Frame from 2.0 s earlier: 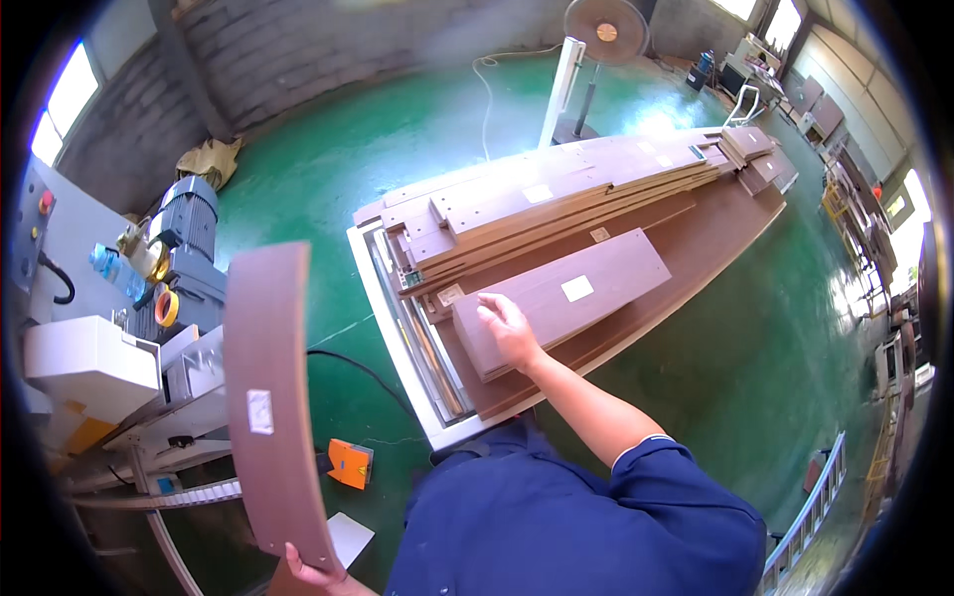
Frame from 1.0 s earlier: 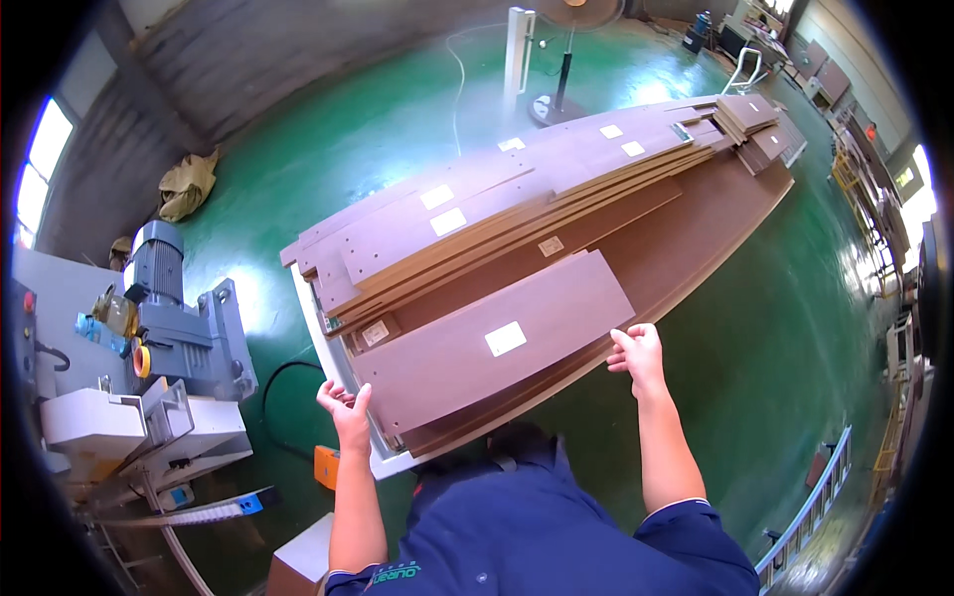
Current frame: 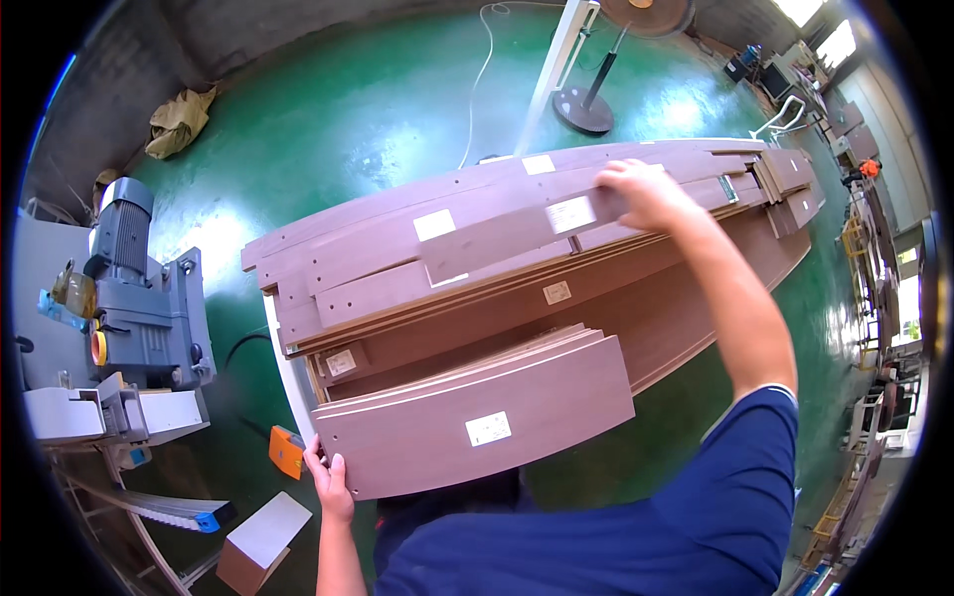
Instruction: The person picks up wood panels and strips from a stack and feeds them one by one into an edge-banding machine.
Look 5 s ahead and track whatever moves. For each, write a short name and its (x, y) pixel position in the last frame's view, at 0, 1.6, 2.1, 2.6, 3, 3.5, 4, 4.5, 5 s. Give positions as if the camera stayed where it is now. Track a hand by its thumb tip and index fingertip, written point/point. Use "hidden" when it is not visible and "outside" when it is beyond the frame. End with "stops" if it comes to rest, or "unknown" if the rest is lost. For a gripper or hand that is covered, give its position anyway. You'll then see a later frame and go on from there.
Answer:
wide brown panel with white label: (483, 422) (482, 424) (485, 423) (484, 421) (478, 421) (478, 420) (469, 420) stops
short brown wood strip: (525, 232) (618, 181) (624, 181) (633, 186) stops
left hand: (339, 459)/(324, 436) (336, 462)/(320, 439) (333, 458)/(321, 437) (327, 454)/(316, 433) (328, 443)/(336, 426) (351, 443)/(371, 432) (355, 437)/(373, 424) (354, 432)/(378, 417) (188, 533)/(193, 520)
right hand: (629, 216)/(607, 187) (616, 184)/(630, 170) (623, 176)/(645, 164) (638, 212)/(667, 224) (680, 349)/(669, 344) (593, 381)/(580, 367) (586, 365)/(573, 348) (593, 352)/(581, 340) (527, 408)/(521, 411)

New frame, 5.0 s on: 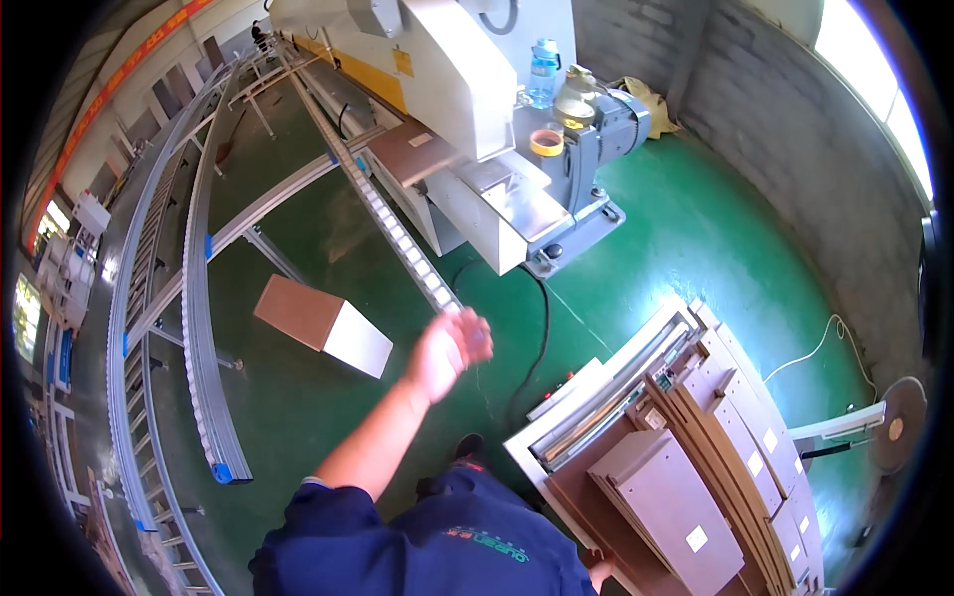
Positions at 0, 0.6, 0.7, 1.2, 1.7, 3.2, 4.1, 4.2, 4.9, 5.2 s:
square brown panel: (411, 150) (427, 170) (442, 170) (579, 298) (746, 470) (698, 588) (698, 595) stops
left hand: (448, 311)/(473, 320) (413, 202)/(416, 201) (430, 202)/(430, 200) (507, 333)/(513, 316) (641, 454)/(649, 448) (491, 455)/(486, 453) (497, 455)/(491, 455) (491, 462)/(483, 458) (396, 368)/(399, 373) (326, 252)/(340, 265)
right hand: (618, 551)/(612, 548) (584, 518)/(576, 516) (570, 519)/(560, 517) (611, 449)/(603, 436) (727, 520)/(737, 508) outside outside outside (608, 537)/(604, 539) (601, 518)/(596, 521)

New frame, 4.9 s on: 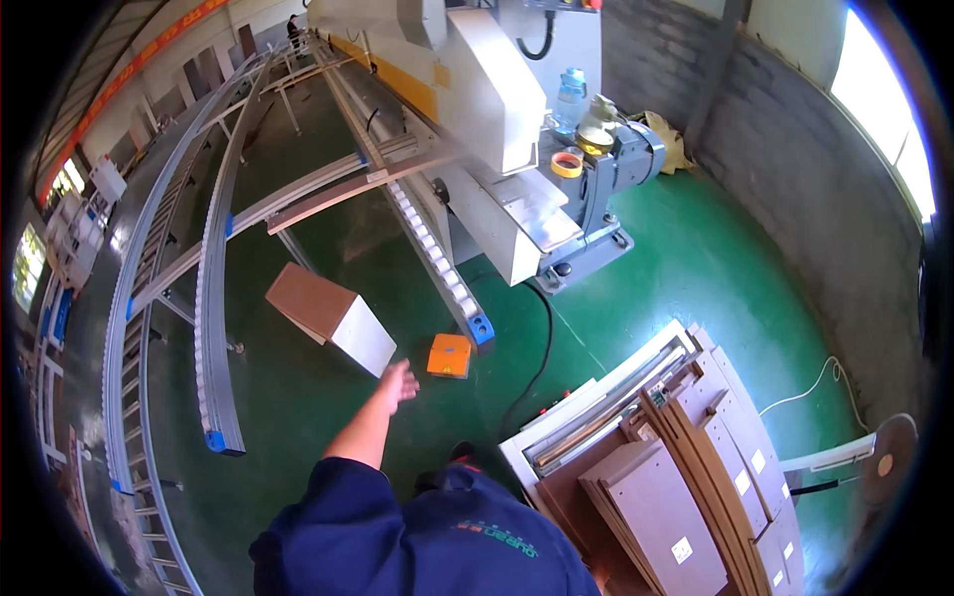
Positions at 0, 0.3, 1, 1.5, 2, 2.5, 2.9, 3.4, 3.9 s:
long brown wood strip: (362, 182) (362, 182) (399, 187) (457, 220) (684, 443) (716, 481) (744, 463) (775, 440) (763, 448)
left hand: (405, 361)/(407, 367) (354, 240)/(364, 256) (358, 196)/(373, 193) (355, 214)/(363, 215) (568, 364)/(589, 366) (649, 429)/(657, 431) (679, 426)/(682, 433) (500, 442)/(504, 452) (512, 451)/(515, 461)
right hand: (591, 552)/(587, 554) (587, 531)/(582, 534) (554, 546)/(544, 554) (548, 480)/(555, 475) (639, 453)/(662, 411) (702, 521)/(726, 497) (758, 498)/(765, 475) (789, 469)/(791, 451) (764, 459)/(772, 454)

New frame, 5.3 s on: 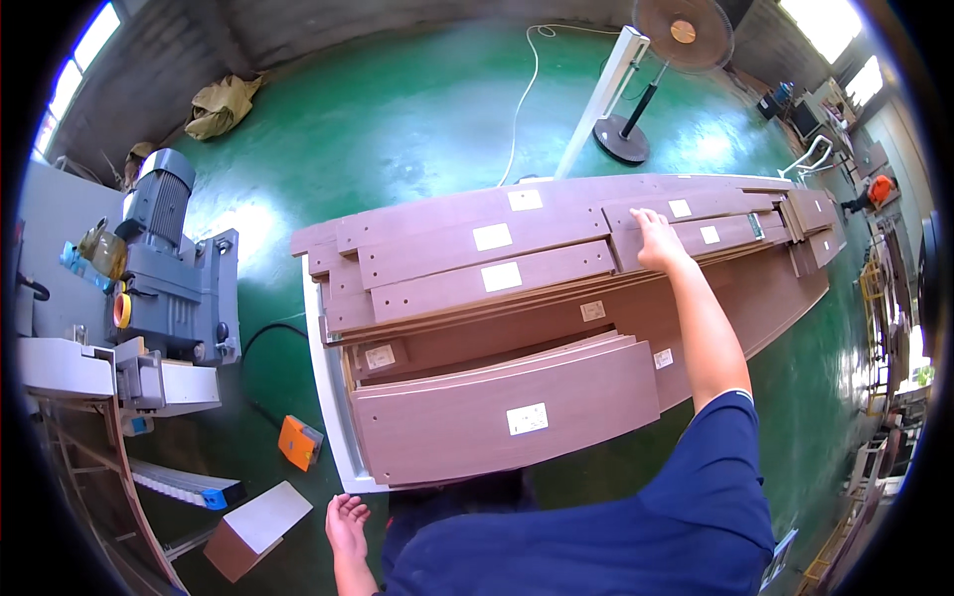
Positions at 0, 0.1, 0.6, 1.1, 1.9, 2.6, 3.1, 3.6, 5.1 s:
long brown wood strip: (127, 477) (127, 477) (127, 477) (127, 477) (144, 498) (214, 432) (460, 202) (498, 195) (509, 185)
left hand: (332, 497)/(347, 497) (337, 499)/(350, 499) (341, 503)/(351, 500) (192, 535)/(205, 525) (151, 529)/(153, 523) (169, 479)/(176, 454) (324, 504)/(338, 500) (357, 533)/(371, 529) (338, 557)/(350, 552)
right hand: (649, 245)/(634, 211) (628, 233)/(621, 200) (582, 211)/(586, 187) (584, 213)/(594, 181) (355, 337)/(358, 295) (236, 443)/(195, 421) (525, 196)/(494, 170) (571, 185)/(547, 168) (500, 186)/(498, 168)

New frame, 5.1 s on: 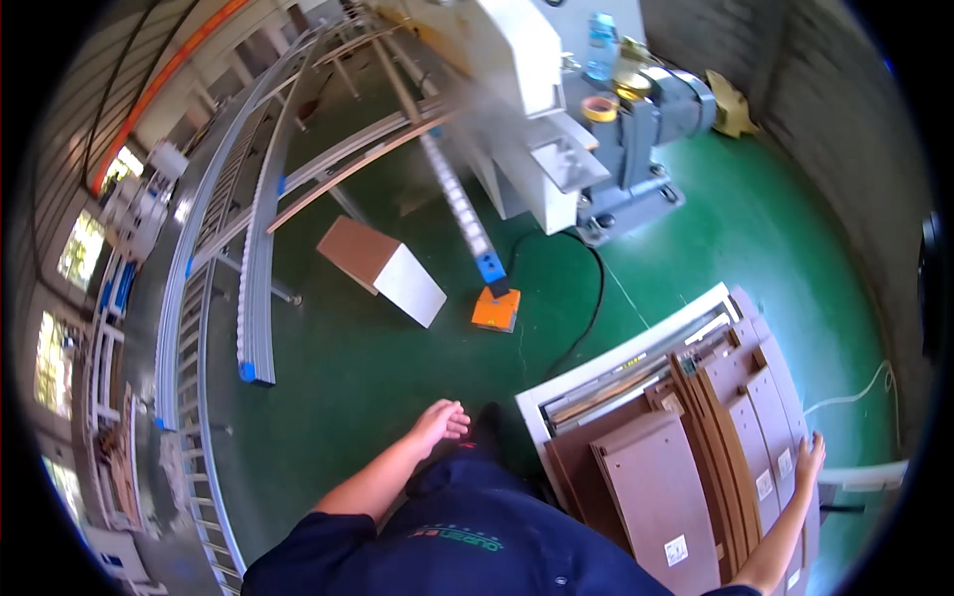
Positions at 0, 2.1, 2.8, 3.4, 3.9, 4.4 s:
long narrow brown wood strip: (358, 164) (665, 451) (811, 459) (807, 466) stops
left hand: (453, 401)/(458, 411) (640, 405)/(654, 412) (446, 432)/(445, 434) (469, 428)/(469, 430) (456, 438)/(456, 440) (467, 430)/(466, 433)
right hand: (804, 443)/(814, 434) (685, 510)/(711, 479) (806, 512)/(822, 494) (806, 493)/(815, 476) (808, 494)/(818, 477) (817, 519)/(829, 500)

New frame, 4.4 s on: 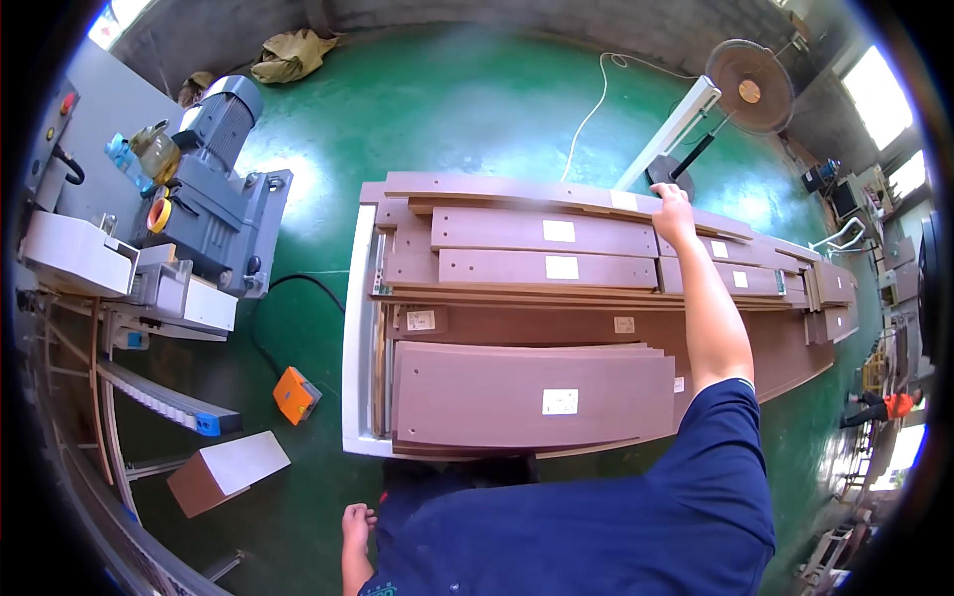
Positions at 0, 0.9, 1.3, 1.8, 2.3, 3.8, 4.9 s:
long narrow brown wood strip: (604, 198) (578, 190) (578, 190) (578, 190) (578, 190) (578, 190) hidden
long narrow brown wood strip: (94, 395) (94, 395) (113, 417) (115, 413) (214, 401) (609, 224) (600, 213)
left hand: (362, 505)/(366, 506) (163, 475)/(185, 463) (131, 454)/(135, 443) (136, 498)/(134, 489) (166, 484)/(173, 462) (320, 416)/(333, 412) (308, 492)/(321, 491)
right hand: (664, 211)/(655, 189) (526, 278)/(512, 243) (478, 346)/(475, 309) (277, 393)/(268, 368) (344, 423)/(304, 387) (613, 198)/(620, 183) (584, 194)/(585, 171)

